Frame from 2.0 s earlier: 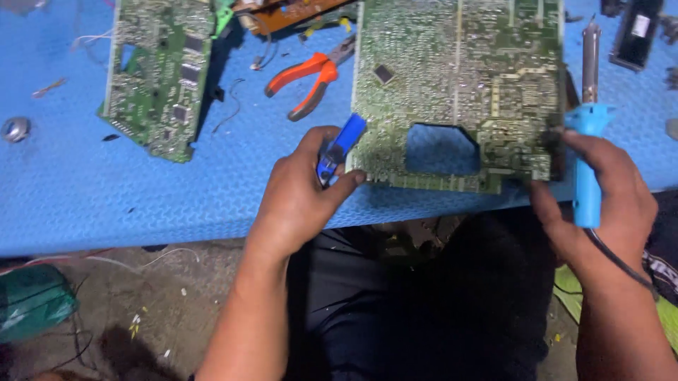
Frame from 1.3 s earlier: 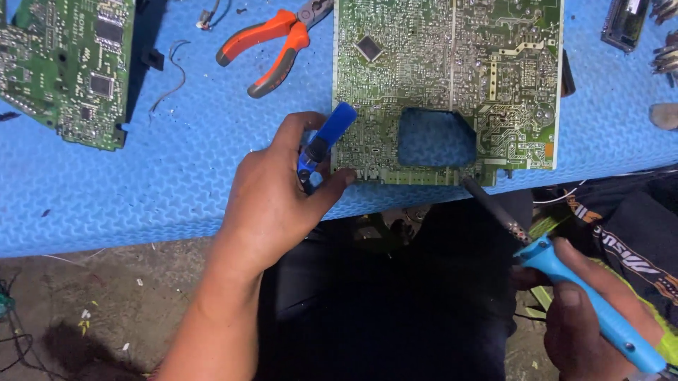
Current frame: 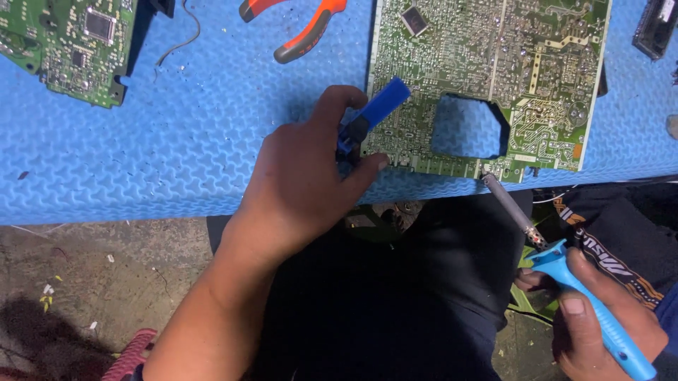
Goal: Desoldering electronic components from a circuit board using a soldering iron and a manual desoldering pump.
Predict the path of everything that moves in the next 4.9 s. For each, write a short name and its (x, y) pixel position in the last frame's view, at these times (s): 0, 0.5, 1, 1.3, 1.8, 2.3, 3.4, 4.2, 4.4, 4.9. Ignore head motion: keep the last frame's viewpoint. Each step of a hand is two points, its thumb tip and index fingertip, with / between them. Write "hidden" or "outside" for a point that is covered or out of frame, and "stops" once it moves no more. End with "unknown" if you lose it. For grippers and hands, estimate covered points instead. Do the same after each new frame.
light blue soldering iron: (561, 271) (552, 269) (552, 274) (541, 271) (540, 273) (538, 272) (599, 281) (567, 275) (558, 270) (541, 266)
blue and silver desoldering pump: (356, 131) (344, 58) (499, 39) (526, 32) (516, 53) (552, 78) (420, 38) (360, 110) stops
left hand: (379, 161)/(363, 109) (383, 58)/(392, 15) (547, 27)/outside (567, 31)/outside (570, 59)/(562, 1) (603, 92)/(605, 37) (479, 42)/(465, 0) (384, 145)/(362, 127) stops
right hand: (570, 292)/(581, 255) (552, 288)/(561, 254) (552, 294)/(553, 253) (541, 295)/(541, 249) (542, 295)/(544, 249) (542, 295)/(539, 249) (615, 301)/(599, 252) (583, 289)/(570, 243) (571, 287)/(561, 241) (552, 279)/(547, 243)

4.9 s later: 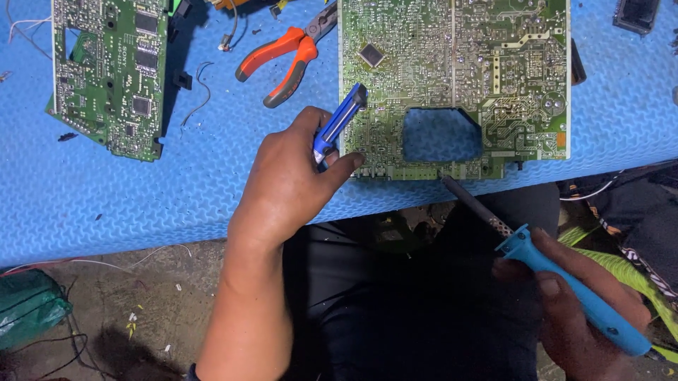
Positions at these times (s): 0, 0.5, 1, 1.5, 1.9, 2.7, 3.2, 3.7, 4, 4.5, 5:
light blue soldering iron: (534, 258) (534, 254) (555, 227) (575, 205) (560, 183) (507, 144) (500, 146) (502, 153) stops
blue and silver desoldering pump: (329, 133) (330, 133) (327, 134) (324, 133) (290, 128) (284, 130) (282, 129) (283, 129) (283, 129) (282, 130) (224, 102)
large green circuit board with cutout: (452, 62) (452, 62) (452, 62) (456, 60) (441, 72) stops
left hand: (357, 160)/(336, 145) (356, 159)/(336, 142) (354, 161)/(334, 141) (354, 155)/(339, 138) (314, 145)/(305, 115) (310, 146)/(304, 120) (308, 145)/(302, 118) (308, 145)/(302, 123) (308, 144)/(302, 123) (308, 146)/(301, 123) (228, 73)/(222, 34)
right hand: (544, 270)/(540, 235) (543, 269)/(541, 231) (566, 244)/(551, 208) (598, 218)/(586, 186) (597, 195)/(569, 170) (529, 141)/(507, 131) (521, 142)/(501, 132) (522, 145)/(498, 138) stops

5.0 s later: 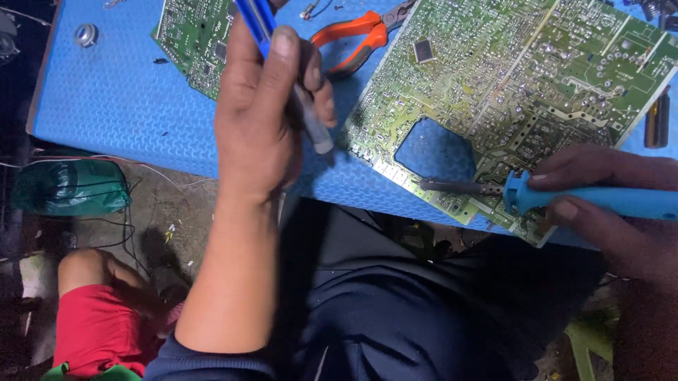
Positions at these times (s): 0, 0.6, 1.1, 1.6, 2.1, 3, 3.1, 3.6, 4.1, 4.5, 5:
blue and silver desoldering pump: (281, 66) (290, 84) (345, 97) (364, 114) (384, 126) (336, 115) (337, 115) (336, 114) (336, 115) (337, 115) (317, 87)
left hand: (290, 41)/(298, 5) (262, 45)/(296, 51) (370, 84)/(360, 40) (395, 112)/(384, 65) (409, 129)/(412, 102) (328, 93)/(337, 72) (329, 94)/(337, 72) (329, 94)/(337, 71) (329, 95)/(336, 73) (329, 96)/(336, 72) (292, 61)/(331, 40)
right hand: (560, 199)/(539, 182) (561, 203)/(544, 185) (562, 207)/(542, 189) (558, 206)/(538, 186) (559, 208)/(538, 186) (572, 211)/(548, 189) (570, 210)/(549, 188) (562, 208)/(544, 188) (563, 210)/(546, 188) (563, 216)/(546, 193) (559, 210)/(540, 189)

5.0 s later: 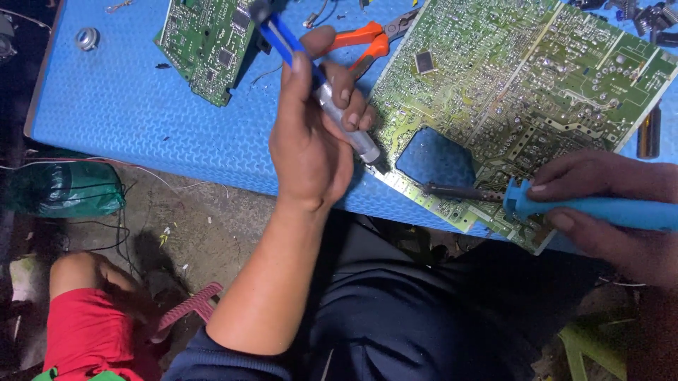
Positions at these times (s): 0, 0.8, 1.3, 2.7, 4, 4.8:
blue and silver desoldering pump: (319, 88) (389, 71) (426, 88) (348, 106) stops
left hand: (296, 61)/(334, 42) (412, 68)/(409, 12) (450, 95)/(455, 14) (371, 152)/(363, 66) (373, 149)/(364, 77) (372, 149)/(365, 77)
right hand: (554, 211)/(536, 190) (554, 213)/(535, 192) (557, 214)/(535, 193) (569, 201)/(550, 183) (545, 208)/(526, 185) (541, 209)/(525, 187)

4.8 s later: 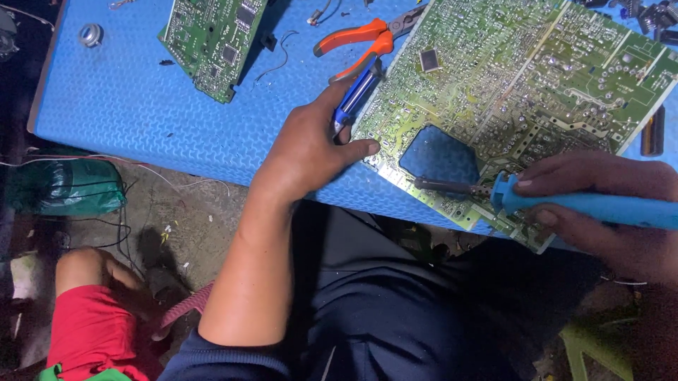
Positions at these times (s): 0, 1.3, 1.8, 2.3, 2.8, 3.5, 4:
blue and silver desoldering pump: (350, 104) (348, 105) (345, 106) (291, 96) (324, 95) (355, 109) (386, 120)
left hand: (373, 148)/(366, 77) (372, 149)/(365, 71) (373, 141)/(362, 73) (201, 48)/(298, 111) (320, 76)/(315, 33) (381, 108)/(357, 50) (410, 124)/(403, 75)

